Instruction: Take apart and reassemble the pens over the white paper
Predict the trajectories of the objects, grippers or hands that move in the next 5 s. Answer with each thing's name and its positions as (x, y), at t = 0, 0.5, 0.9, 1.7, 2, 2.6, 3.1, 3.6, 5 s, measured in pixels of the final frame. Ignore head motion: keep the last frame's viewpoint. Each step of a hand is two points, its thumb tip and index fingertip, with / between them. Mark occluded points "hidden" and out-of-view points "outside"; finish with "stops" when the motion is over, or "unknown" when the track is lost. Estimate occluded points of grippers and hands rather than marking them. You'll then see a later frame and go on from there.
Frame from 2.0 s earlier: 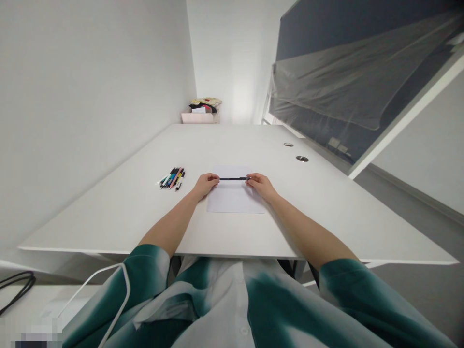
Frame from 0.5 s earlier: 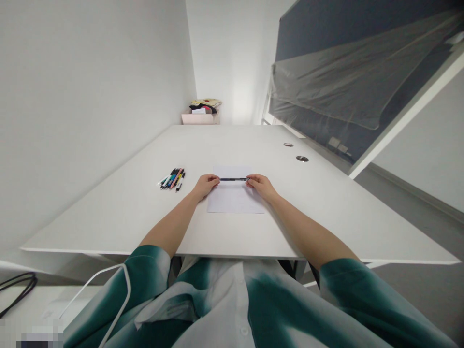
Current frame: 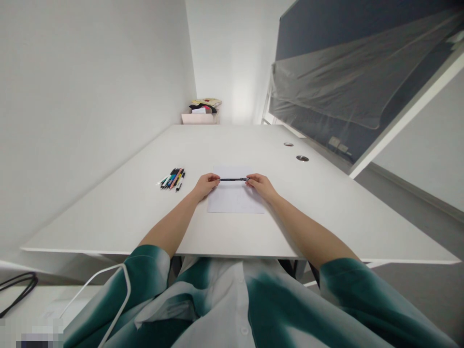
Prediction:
left hand: (221, 183)/(219, 180) (222, 182)/(223, 181) (225, 182)/(225, 183) (227, 180)/(223, 188) (227, 180)/(223, 189) (227, 179)/(223, 189) (226, 179)/(223, 189) (225, 177)/(225, 187) (225, 183)/(226, 182)
right hand: (245, 180)/(246, 178) (244, 184)/(243, 179) (242, 183)/(237, 183) (238, 184)/(240, 191) (238, 184)/(240, 190) (237, 185)/(240, 189) (238, 185)/(241, 189) (237, 183)/(241, 187) (239, 185)/(239, 185)

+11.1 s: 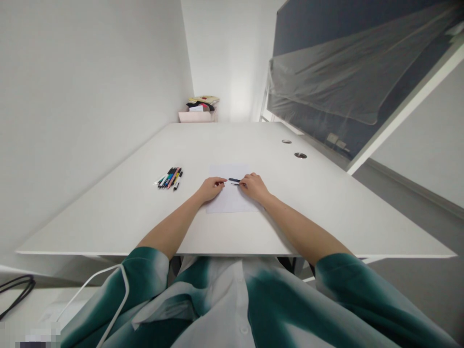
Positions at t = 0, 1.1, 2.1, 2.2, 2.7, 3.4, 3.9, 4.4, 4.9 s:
left hand: (223, 185)/(227, 182) (220, 186)/(223, 185) (216, 188)/(219, 183) (215, 189)/(218, 183) (205, 177)/(208, 174) stops
right hand: (241, 185)/(238, 185) (237, 187)/(235, 189) (252, 177)/(249, 179) (257, 176)/(254, 178) (262, 177)/(259, 175) (261, 180)/(258, 178) stops

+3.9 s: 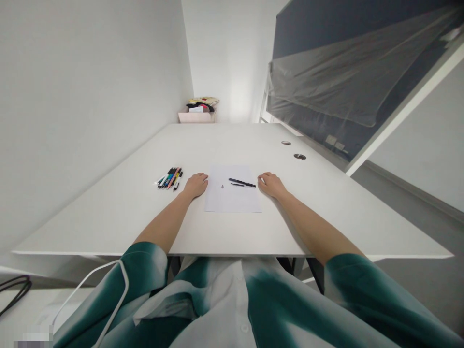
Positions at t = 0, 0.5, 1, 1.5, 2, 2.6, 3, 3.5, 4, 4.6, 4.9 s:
left hand: (206, 181)/(207, 177) (206, 181)/(208, 178) (206, 181)/(208, 177) (210, 180)/(210, 176) (233, 193)/(234, 184) (228, 189)/(229, 187) (226, 187)/(227, 189) (226, 187)/(228, 188) (228, 186)/(229, 188) (221, 186)/(223, 186) (223, 185)/(226, 184)
right hand: (260, 181)/(258, 178) (259, 181)/(257, 178) (260, 181)/(257, 178) (259, 180)/(258, 174) (243, 185)/(239, 181) (243, 187)/(241, 187) stops

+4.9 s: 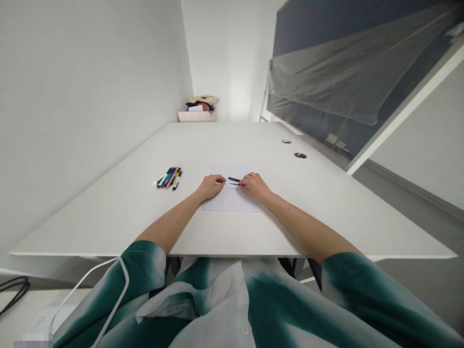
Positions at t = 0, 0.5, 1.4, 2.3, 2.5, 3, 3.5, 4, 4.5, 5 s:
thin ink refill: (236, 185) (234, 186) (232, 187) (219, 181) (219, 181) (218, 180) (218, 180) (220, 180) hidden hidden
left hand: (223, 184)/(225, 183) (226, 187)/(228, 186) (230, 188)/(233, 189) (216, 182)/(217, 183) (216, 182)/(216, 183) (215, 182)/(215, 183) (215, 182)/(215, 183) (217, 182)/(218, 183) (225, 185)/(226, 185) (226, 186)/(227, 183)
right hand: (240, 186)/(237, 186) (239, 187)/(236, 187) (235, 188)/(234, 190) (242, 183)/(241, 181) (245, 183)/(243, 183) (251, 180)/(247, 180) (251, 181)/(246, 180) (247, 182)/(243, 181) (243, 185)/(235, 183) (242, 187)/(237, 182)

